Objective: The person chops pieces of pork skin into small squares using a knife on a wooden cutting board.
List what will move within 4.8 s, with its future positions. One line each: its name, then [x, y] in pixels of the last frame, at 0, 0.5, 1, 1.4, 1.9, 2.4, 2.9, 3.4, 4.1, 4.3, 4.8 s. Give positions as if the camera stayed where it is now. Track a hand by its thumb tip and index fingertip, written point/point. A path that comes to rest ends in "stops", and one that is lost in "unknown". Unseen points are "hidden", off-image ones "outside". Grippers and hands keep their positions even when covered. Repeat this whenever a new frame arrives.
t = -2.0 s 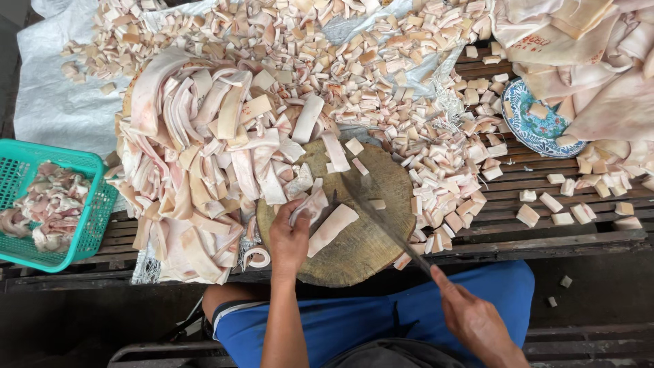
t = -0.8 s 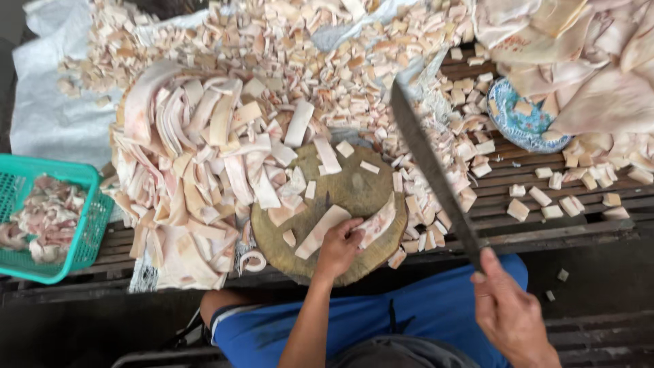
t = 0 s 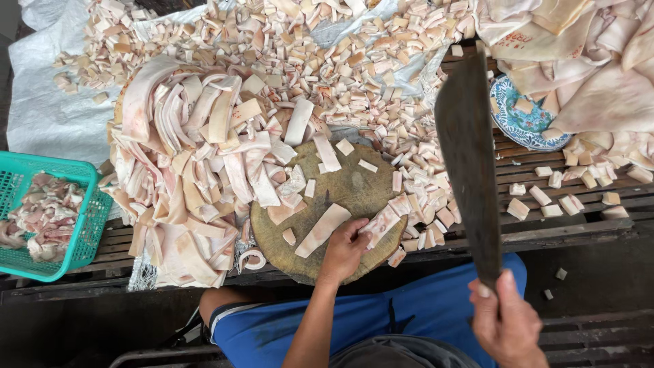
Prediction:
long machete knife: [472, 169] [458, 165] [424, 186] [388, 212] [375, 222] [389, 224] [419, 185] [394, 201] [437, 176] [382, 217] [375, 216]
red-mottled pork skin strip: [379, 225] [377, 223] [377, 224] [374, 225] [367, 234] hidden hidden hidden hidden hidden hidden
wide tapered pork skin strip: [322, 229] [322, 229] [322, 229] [322, 229] [322, 229] [328, 227] [378, 222] [376, 225] [374, 227] stops
left hand: [368, 231]/[367, 221] [370, 229]/[366, 218] [370, 232]/[364, 222] [368, 232]/[361, 227] [362, 237]/[353, 228] [334, 238]/[322, 229] [372, 238]/[374, 222] [372, 244]/[365, 220] [372, 247]/[359, 219] [363, 253]/[353, 233] [372, 244]/[360, 224]
right hand: [478, 285]/[499, 261] [485, 286]/[500, 261] [473, 292]/[484, 262] [451, 295]/[442, 258] [438, 303]/[431, 264] [454, 301]/[448, 267] [460, 275]/[467, 244] [453, 292]/[447, 256] [471, 289]/[483, 262] [443, 302]/[434, 264] [443, 296]/[435, 262]

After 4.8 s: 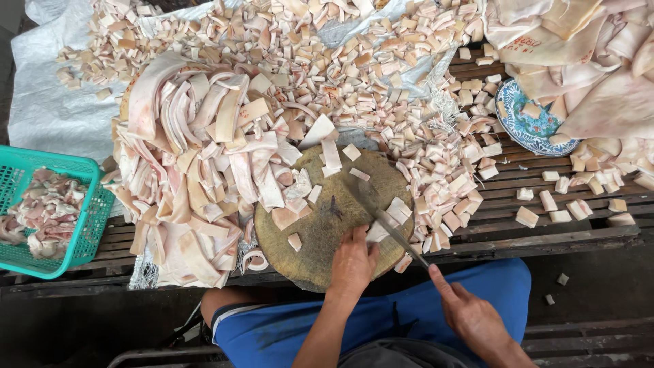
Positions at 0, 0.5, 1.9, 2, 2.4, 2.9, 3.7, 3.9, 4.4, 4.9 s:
long machete knife: [380, 218] [378, 220] [405, 221] [395, 237] [426, 195] [400, 210] [464, 183] [459, 175] [431, 199] [410, 208]
narrow pale pink pork skin strip: [331, 154] [331, 154] hidden hidden [384, 228] [379, 235] [380, 229] [381, 229] [379, 233] [378, 236]
left hand: [377, 245]/[365, 226] [379, 245]/[368, 230] [333, 153]/[329, 144] [327, 151]/[323, 139] [361, 258]/[373, 245] [357, 258]/[362, 249] stops
right hand: [449, 299]/[440, 265] [442, 300]/[438, 271] [464, 303]/[462, 269] [458, 306]/[455, 273] [467, 280]/[474, 246] [456, 289]/[449, 253] [509, 301]/[522, 279] [505, 299]/[520, 275] [478, 293]/[483, 264] [469, 292]/[468, 262]

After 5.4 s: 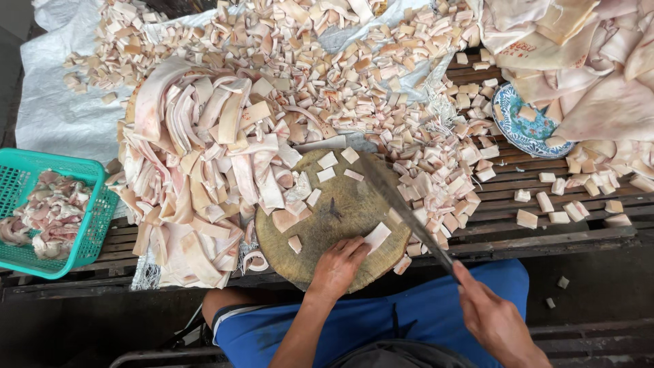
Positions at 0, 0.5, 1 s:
long machete knife: [402, 210] [392, 216] [388, 226]
right hand: [462, 298]/[461, 262] [455, 300]/[450, 265] [453, 314]/[445, 276]

